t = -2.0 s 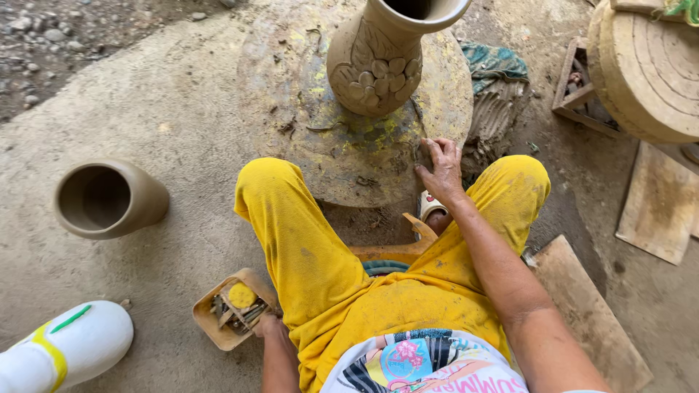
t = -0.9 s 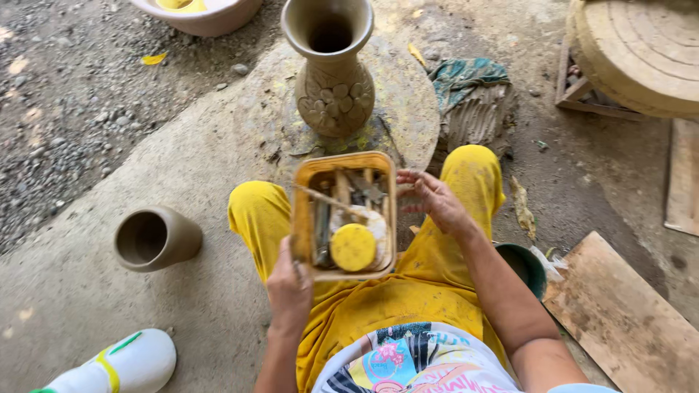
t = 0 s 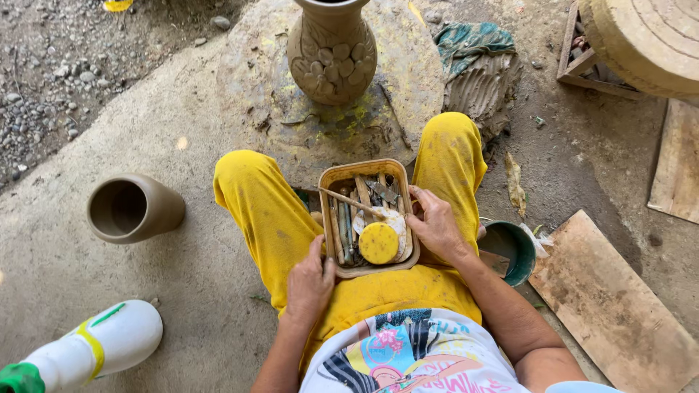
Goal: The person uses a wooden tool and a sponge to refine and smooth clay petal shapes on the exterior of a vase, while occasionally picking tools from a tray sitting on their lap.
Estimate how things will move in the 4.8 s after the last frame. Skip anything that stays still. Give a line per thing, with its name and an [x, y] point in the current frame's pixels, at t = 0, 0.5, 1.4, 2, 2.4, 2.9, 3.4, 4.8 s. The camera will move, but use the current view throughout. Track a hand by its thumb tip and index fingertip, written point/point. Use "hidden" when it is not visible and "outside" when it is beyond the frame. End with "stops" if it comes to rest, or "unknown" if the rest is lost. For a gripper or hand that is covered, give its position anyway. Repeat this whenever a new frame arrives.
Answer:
thin pointed wooden stick: [352, 202] [339, 202] [399, 219] [421, 247] [419, 256] [407, 260] [448, 210] [464, 207]
left hand: [328, 258]/[320, 236] [308, 208]/[307, 193] [364, 225]/[363, 241] [381, 242]/[383, 231] [384, 238]/[378, 231] [376, 245]/[373, 247] [342, 231]/[332, 216] [406, 245]/[400, 201]
right hand: [408, 217]/[408, 187] [359, 214]/[364, 201] [435, 202]/[434, 200] [427, 256]/[410, 229] [432, 260]/[410, 244] [428, 270]/[413, 253] [462, 239]/[453, 215] [470, 235]/[462, 215]

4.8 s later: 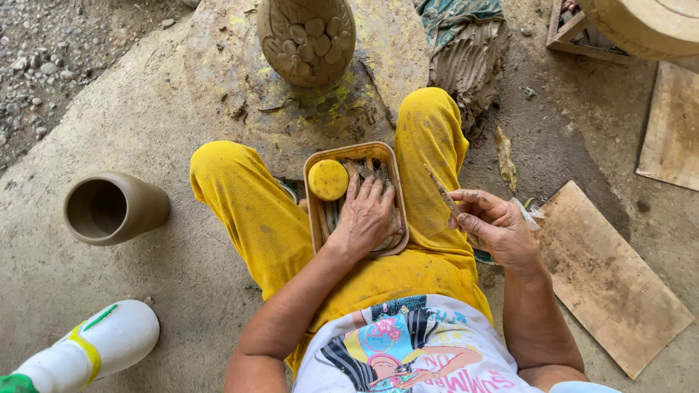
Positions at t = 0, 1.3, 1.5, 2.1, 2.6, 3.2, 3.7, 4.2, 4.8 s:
thin pointed wooden stick: [448, 200] [449, 199] [451, 200] [450, 201] [448, 204] [448, 205] [434, 212] [439, 211] [444, 211]
left hand: [398, 228]/[389, 183] [362, 190]/[368, 183] [378, 206]/[384, 195] [353, 231]/[355, 220] [377, 235]/[385, 206] [375, 219]/[377, 209] [386, 223]/[391, 202] [342, 222]/[351, 203] [308, 202]/[292, 166]
right hand: [463, 217]/[453, 196] [463, 215]/[454, 194] [464, 216]/[456, 195] [465, 217]/[456, 197] [465, 220]/[454, 198] [463, 220]/[452, 198] [451, 222]/[437, 204] [454, 223]/[441, 203] [457, 220]/[446, 201]

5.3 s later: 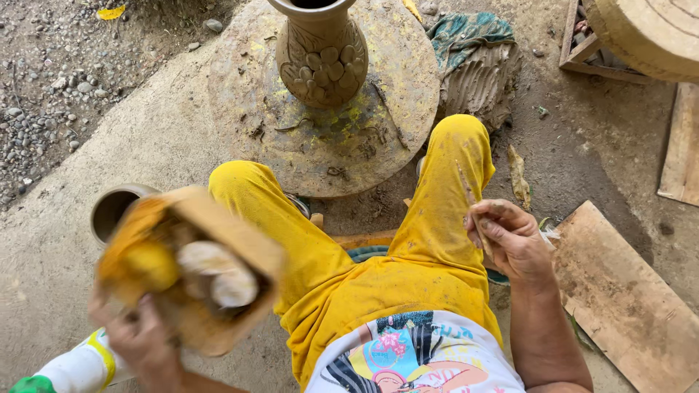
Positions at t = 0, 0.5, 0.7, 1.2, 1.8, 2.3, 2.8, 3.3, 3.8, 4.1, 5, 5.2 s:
tan plastic tool tray: [191, 269] [258, 321] [274, 325] [252, 328] hidden hidden hidden hidden hidden hidden [293, 334] [295, 324]
thin pointed wooden stick: [475, 216] [445, 210] [448, 211] [425, 205] [389, 130] [356, 174] [360, 106] [357, 95] [354, 94] [357, 94] [402, 119] [402, 134]
left hand: [156, 295]/[110, 280] [244, 327]/[240, 326] [245, 326]/[245, 323] [332, 230]/[321, 211] [347, 161]/[350, 179] [316, 150]/[326, 160] [361, 188]/[358, 178] [357, 208]/[368, 179] [364, 209]/[369, 180] [364, 209]/[370, 181] [289, 334]/[293, 364] [291, 330]/[292, 344]
right hand: [485, 224]/[479, 207] [459, 218]/[449, 209] [462, 218]/[453, 204] [444, 209]/[430, 200] [393, 132]/[388, 123] [361, 173]/[349, 167] [384, 114]/[375, 100] [378, 101]/[372, 91] [374, 96]/[371, 89] [376, 96]/[374, 88] [406, 122]/[408, 110] [411, 139]/[409, 129]

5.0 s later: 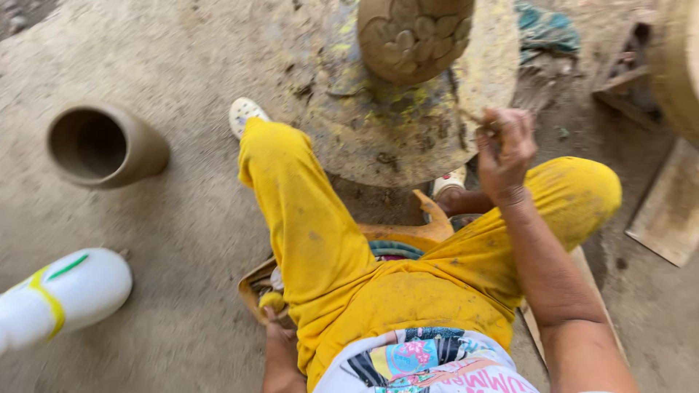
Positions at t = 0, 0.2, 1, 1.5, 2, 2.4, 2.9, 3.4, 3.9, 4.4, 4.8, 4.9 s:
tan plastic tool tray: [264, 291] [268, 283] [192, 254] [426, 248] [405, 249] [400, 245] [393, 239] [404, 229] [406, 230] [401, 225] [407, 225] [407, 226]
thin pointed wooden stick: [476, 119] [468, 135] [483, 152] [477, 239] hidden hidden hidden hidden hidden hidden hidden hidden
round yellow sponge: [272, 302] [272, 302] [272, 302] [272, 302] [348, 204] [358, 251] [400, 267] [400, 267] [400, 267] hidden hidden hidden
clay-stained white heart-shaped template: hidden [268, 281] [268, 281] [268, 281] [268, 281] [450, 272] [436, 245] [440, 250] [433, 252] [418, 222] [421, 197] [417, 201]
left hand: [264, 295]/[260, 322] [267, 291]/[265, 303] [119, 307]/[71, 284] [359, 220]/[356, 185] [339, 240]/[331, 206] [333, 242]/[324, 207] [333, 244]/[325, 207] [385, 220]/[388, 194] [373, 186]/[377, 166] [405, 206]/[412, 189] [408, 251]/[422, 206] [399, 255]/[420, 201]
right hand: [479, 124]/[488, 112] [476, 143]/[480, 132] [501, 168]/[501, 155] [510, 266]/[509, 256] [380, 264]/[370, 243] [396, 306]/[386, 290] [427, 266]/[421, 253] [420, 278]/[413, 265] [421, 293]/[414, 279] [432, 300]/[417, 285] [448, 313]/[431, 290] [449, 315]/[432, 291]

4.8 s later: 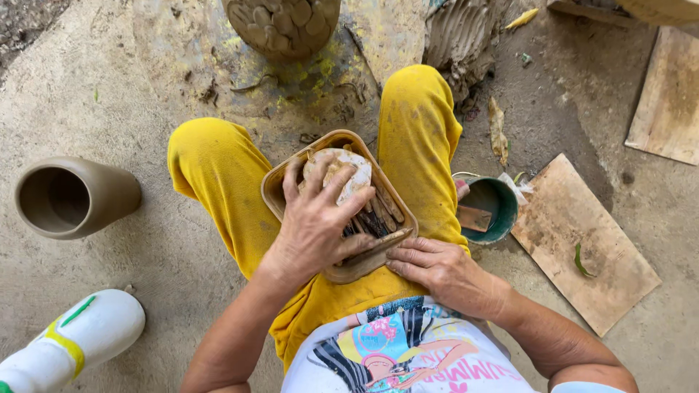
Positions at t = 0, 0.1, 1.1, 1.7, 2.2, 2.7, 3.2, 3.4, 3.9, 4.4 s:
round yellow sponge: hidden hidden [306, 175] [297, 203] [234, 192] [238, 194] [236, 193] [235, 193] [237, 197] [306, 211]
clay-stained white heart-shaped template: [342, 175] [343, 179] [332, 153] [325, 169] [264, 138] [261, 141] [262, 151] [258, 149] [262, 150] [340, 179]
left hand: [362, 228]/[359, 181] [357, 234]/[356, 177] [335, 179]/[315, 126] [300, 167]/[291, 161] [227, 135]/[208, 127] [220, 137]/[200, 130] [218, 140]/[199, 133] [214, 140]/[197, 133] [218, 143]/[199, 135] [316, 169]/[311, 161]
right hand: [413, 281]/[391, 262] [414, 283]/[392, 263] [416, 209]/[411, 196] [399, 194]/[398, 167] [367, 202]/[346, 179] [360, 287]/[349, 271] [363, 202]/[357, 200] [352, 172]/[352, 175] [345, 161]/[346, 162] [403, 128]/[398, 127]

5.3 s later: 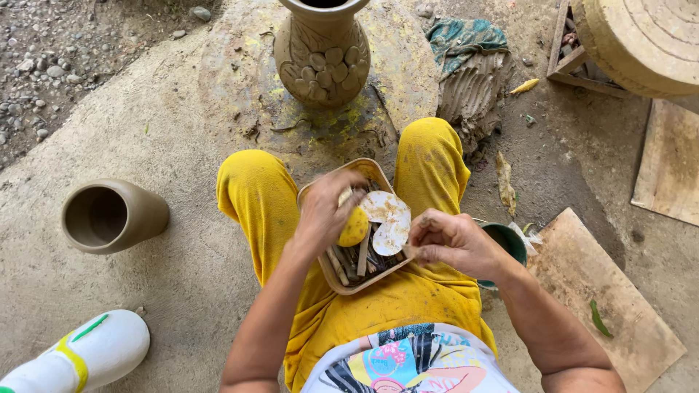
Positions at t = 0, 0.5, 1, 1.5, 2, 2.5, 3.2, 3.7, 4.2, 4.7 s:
tan plastic tool tray: [356, 227] [268, 255] [243, 321] hidden hidden hidden hidden hidden hidden hidden
flat wooden spatula tool: [408, 251] [479, 224] [513, 193] [544, 256] [488, 264] [446, 226] [346, 139] [342, 116] [340, 112] [340, 110]
left hand: [360, 199]/[362, 194] [193, 242]/[184, 228] [202, 353]/[199, 347] unknown
right hand: [419, 253]/[413, 239] [485, 233]/[479, 221] [511, 213]/[512, 196] [560, 285]/[559, 281] [497, 267]/[497, 268] [620, 197]/[628, 185] [365, 166]/[357, 150] [356, 143]/[352, 119] [355, 138]/[351, 115] [354, 134]/[351, 113]

